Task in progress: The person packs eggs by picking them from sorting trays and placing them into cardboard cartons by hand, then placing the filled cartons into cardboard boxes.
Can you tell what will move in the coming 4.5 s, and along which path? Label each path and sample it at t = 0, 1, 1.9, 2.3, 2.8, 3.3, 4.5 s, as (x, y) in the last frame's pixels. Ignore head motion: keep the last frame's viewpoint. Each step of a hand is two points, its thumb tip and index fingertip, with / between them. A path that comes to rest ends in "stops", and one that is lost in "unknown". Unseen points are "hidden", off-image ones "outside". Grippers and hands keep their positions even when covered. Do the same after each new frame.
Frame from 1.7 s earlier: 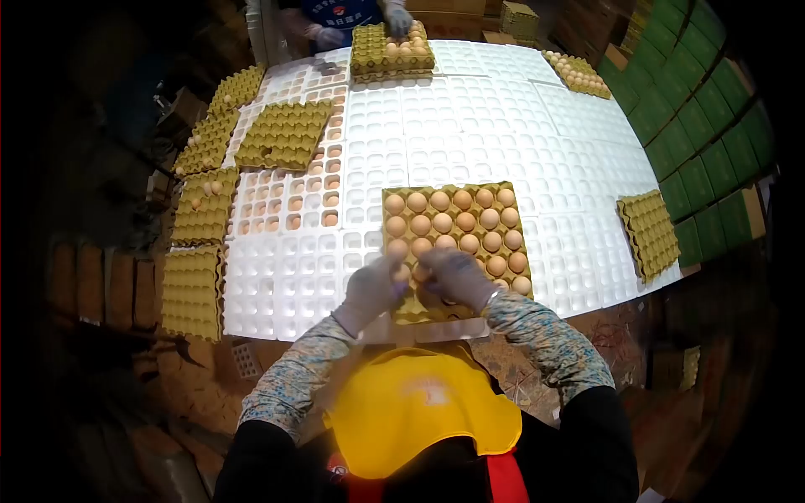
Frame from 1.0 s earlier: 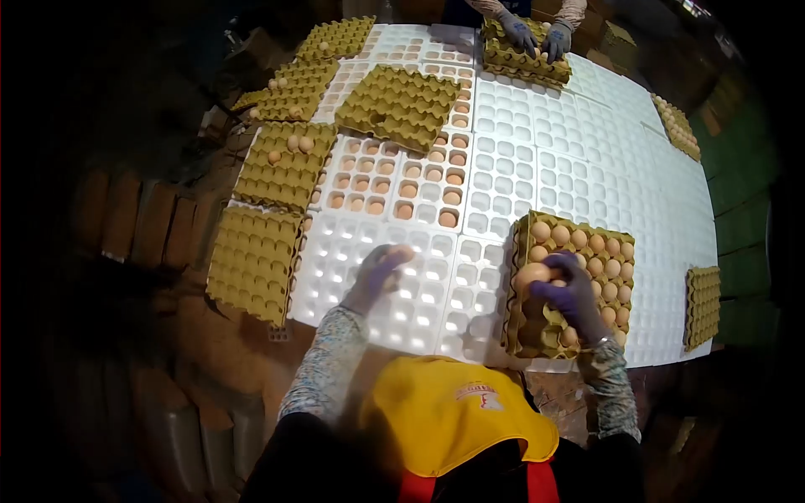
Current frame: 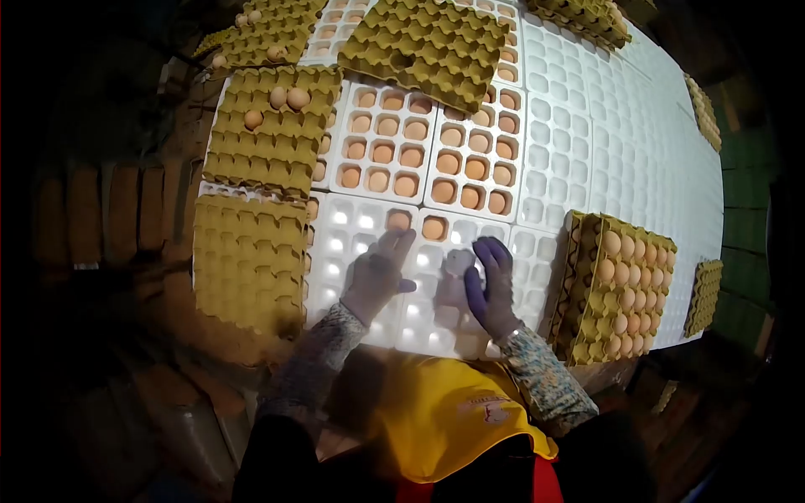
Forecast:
handful of brown eggs: (398, 229) (511, 311) hidden hidden hidden hidden hidden
handful of brown eggs: hidden (611, 251) (411, 286) (339, 222) (340, 233) (340, 233) hidden
handful of brown eggs: hidden (620, 248) (567, 336) (368, 222) (368, 236) (368, 236) hidden
left hand: (411, 282)/(409, 231) (619, 267)/(627, 248) (435, 308)/(407, 283) (341, 238)/(348, 229) (341, 263)/(339, 252) (369, 279)/(349, 273) (642, 292)/(646, 271)
right hand: (473, 267)/(476, 242) (620, 265)/(629, 242) (553, 367)/(568, 340) (369, 253)/(366, 234) (402, 291)/(403, 270) (614, 393)/(619, 380) (653, 286)/(652, 277)

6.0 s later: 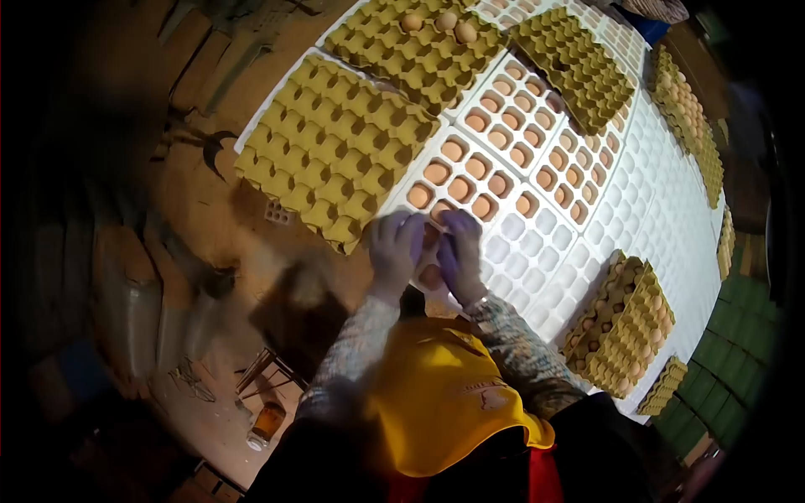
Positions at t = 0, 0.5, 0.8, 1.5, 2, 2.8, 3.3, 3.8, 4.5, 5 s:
handful of brown eggs: (439, 239) (440, 265) (440, 265) hidden hidden hidden hidden hidden hidden hidden
handful of brown eggs: hidden hidden (645, 386) (667, 367) (571, 298) (525, 259) (579, 319) hidden hidden hidden
handful of brown eggs: hidden hidden (637, 398) (659, 372) (623, 386) (521, 291) (570, 344) hidden hidden hidden
handful of brown eggs: hidden hidden hidden hidden hidden hidden (666, 336) (662, 306) (628, 256) (501, 245)
handful of brown eggs: hidden hidden hidden hidden hidden hidden (665, 346) (670, 329) (657, 346) (538, 266)
left hand: (413, 219)/(412, 206) (583, 312)/(596, 299) (626, 395)/(635, 389) (651, 360)/(657, 346) (546, 296)/(549, 270) (516, 236)/(514, 218) (658, 352)/(669, 345) (656, 314)/(663, 301) (642, 265)/(626, 249) (511, 253)/(501, 232)
right hand: (439, 232)/(433, 217) (651, 387)/(656, 381) (626, 399)/(638, 393) (649, 367)/(656, 355) (598, 401)/(610, 370) (516, 259)/(517, 243) (656, 350)/(664, 341) (669, 336)/(674, 330) (642, 355)/(653, 335) (535, 278)/(539, 262)

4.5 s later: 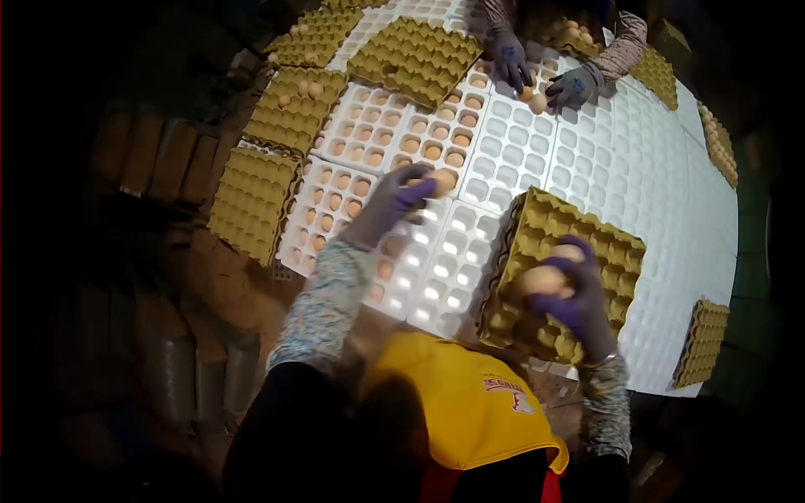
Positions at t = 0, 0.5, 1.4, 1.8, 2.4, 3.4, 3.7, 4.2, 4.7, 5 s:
yellow-green pulp egg tray: (566, 277) (566, 277) (576, 274) (311, 183) (251, 204) (248, 197) stops
handful of brown eggs: (430, 184) (355, 229) hidden hidden hidden hidden hidden hidden hidden hidden
handful of brown eggs: (551, 272) (380, 235) (403, 231) hidden hidden hidden hidden hidden hidden hidden
handful of brown eggs: hidden hidden hidden hidden hidden (520, 312) (517, 304) (525, 265) (487, 269) (389, 283)
brown egg: hidden hidden hidden hidden hidden (531, 308) (563, 328) (569, 336) (539, 285) (535, 285)
left hand: (442, 183)/(440, 180) (363, 232)/(355, 220) (496, 284)/(481, 252) (308, 274)/(297, 230) (242, 241)/(236, 214) (508, 322)/(516, 297) (517, 301)/(518, 278) (511, 290)/(519, 272) (491, 278)/(482, 261) (403, 286)/(397, 268)
right hand: (536, 292)/(548, 262) (389, 247)/(390, 233) (623, 327)/(617, 319) (375, 237)/(380, 212) (476, 320)/(485, 293) (533, 321)/(539, 310) (562, 321)/(560, 306) (559, 327)/(576, 299) (543, 296)/(541, 287) (539, 286)/(533, 265)

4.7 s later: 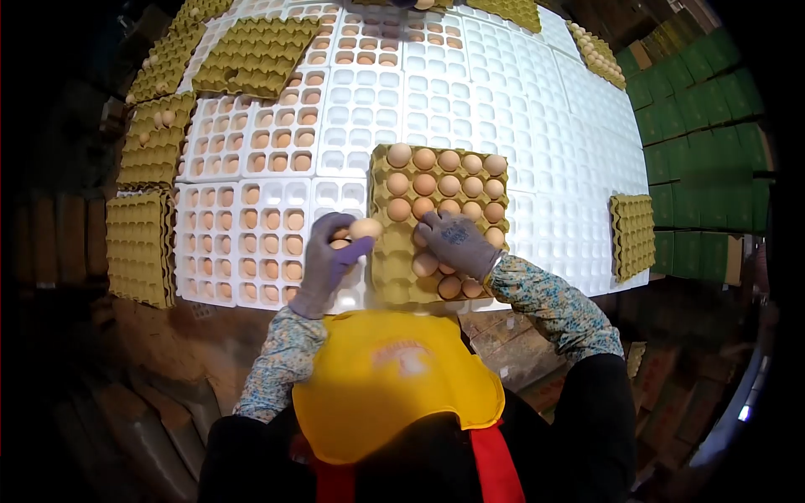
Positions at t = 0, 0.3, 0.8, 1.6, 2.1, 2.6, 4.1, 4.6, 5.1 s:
handful of brown eggs: (356, 233) (268, 280) (196, 287) (216, 288) (282, 194) (297, 192) hidden hidden hidden
brown egg: (428, 233) (419, 233) (170, 139) (163, 150) stops
handful of brown eggs: hidden hidden hidden hidden hidden (388, 203) (330, 140) (341, 133) (341, 133)
handful of brown eggs: hidden hidden hidden hidden hidden (427, 269) (366, 138) stops
left hand: (368, 241)/(355, 228) (286, 278)/(277, 263) (217, 291)/(224, 283) (233, 288)/(237, 272) (298, 202)/(281, 178) (396, 220)/(393, 190) (328, 152)/(334, 135) (352, 107)/(353, 93) (381, 136)/(373, 127)
right hand: (433, 241)/(427, 233) (421, 232)/(409, 214) (164, 140)/(166, 142) (266, 60)/(259, 67) (476, 260)/(467, 247) (433, 276)/(430, 254) (371, 149)/(363, 129) (393, 74)/(388, 62) (429, 223)/(425, 204)

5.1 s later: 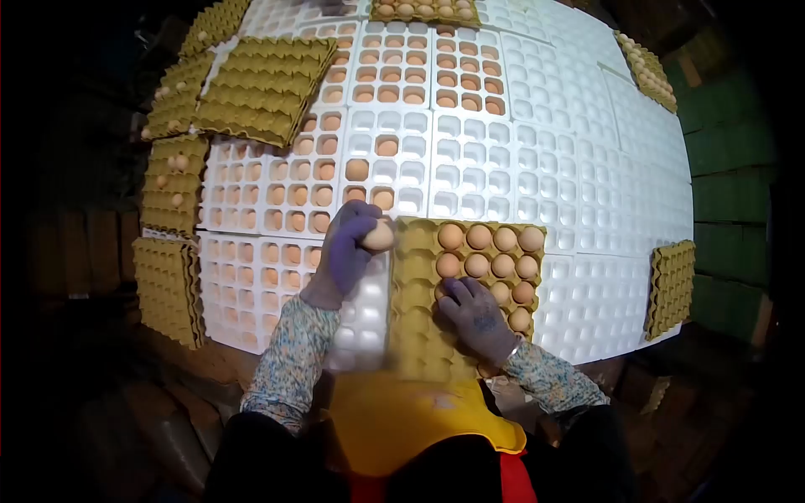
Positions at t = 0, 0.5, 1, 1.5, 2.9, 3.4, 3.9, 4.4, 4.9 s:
yellow-green pulp egg tray: (465, 296) (465, 296) (465, 296) (465, 296) (465, 296) (465, 296) (460, 293) (548, 284) (552, 286)
handful of brown eggs: (377, 234) (455, 261) (456, 258) (451, 221) (351, 151) (354, 149) hidden hidden hidden
handful of brown eggs: (450, 292) (490, 270) (485, 269) (481, 260) (409, 120) (397, 124) hidden hidden hidden
left hand: (389, 232)/(381, 216) (454, 268)/(447, 257) (453, 267)/(457, 247) (453, 236)/(446, 214) (352, 160)/(347, 154) (346, 175)/(343, 167) (420, 289)/(407, 270) (523, 273)/(505, 262) (584, 361)/(587, 344)
right hand: (446, 312)/(443, 295) (487, 282)/(489, 270) (487, 280)/(483, 270) (481, 269)/(472, 249) (401, 107)/(406, 98) (428, 99)/(424, 83) (534, 281)/(534, 273) (621, 289)/(613, 278) (599, 362)/(607, 344)

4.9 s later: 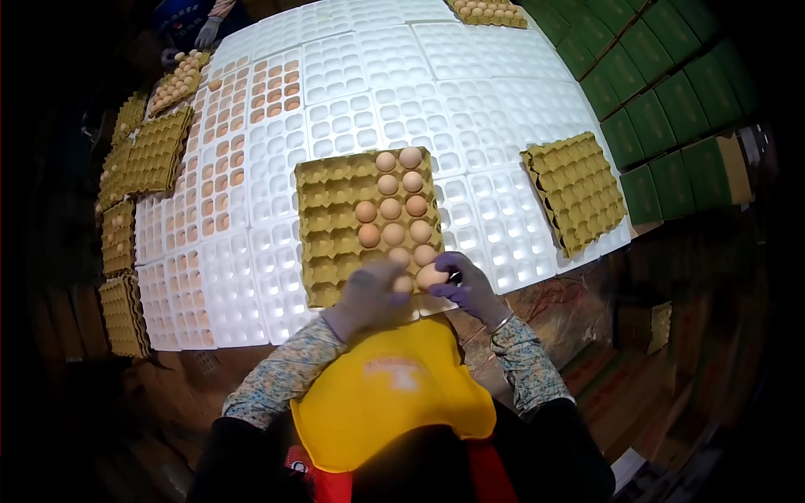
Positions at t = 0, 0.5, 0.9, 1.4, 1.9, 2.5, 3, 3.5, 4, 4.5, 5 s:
handful of brown eggs: (401, 283) (336, 274) (318, 174) (301, 172) (283, 191) (183, 236) (146, 180) (157, 173) stops
brown egg: (431, 277) (396, 259) (435, 236) (409, 138) (295, 172) hidden hidden hidden hidden hidden hidden
handful of brown eggs: hidden hidden hidden hidden hidden hidden hidden hidden (362, 207) (352, 211) (337, 196)
handful of brown eggs: hidden hidden hidden hidden hidden hidden hidden hidden (415, 249) (406, 249) (383, 210)
left hand: (403, 286)/(399, 266) (334, 237)/(349, 239) (329, 178)/(314, 165) (306, 174)/(297, 159) (263, 186)/(288, 174) (163, 238)/(180, 223) (145, 178)/(142, 173) (180, 196)/(174, 187) (366, 225)/(368, 208) (351, 211)/(349, 197) (348, 213)/(337, 189)
right hand: (436, 287)/(437, 261) (394, 273)/(398, 245) (428, 227)/(433, 205) (418, 136)/(417, 119) (301, 181)/(299, 163) (285, 243)/(279, 222) (281, 251)/(275, 238) (279, 244)/(271, 233) (419, 272)/(414, 254) (414, 250)/(413, 237) (388, 234)/(382, 219)

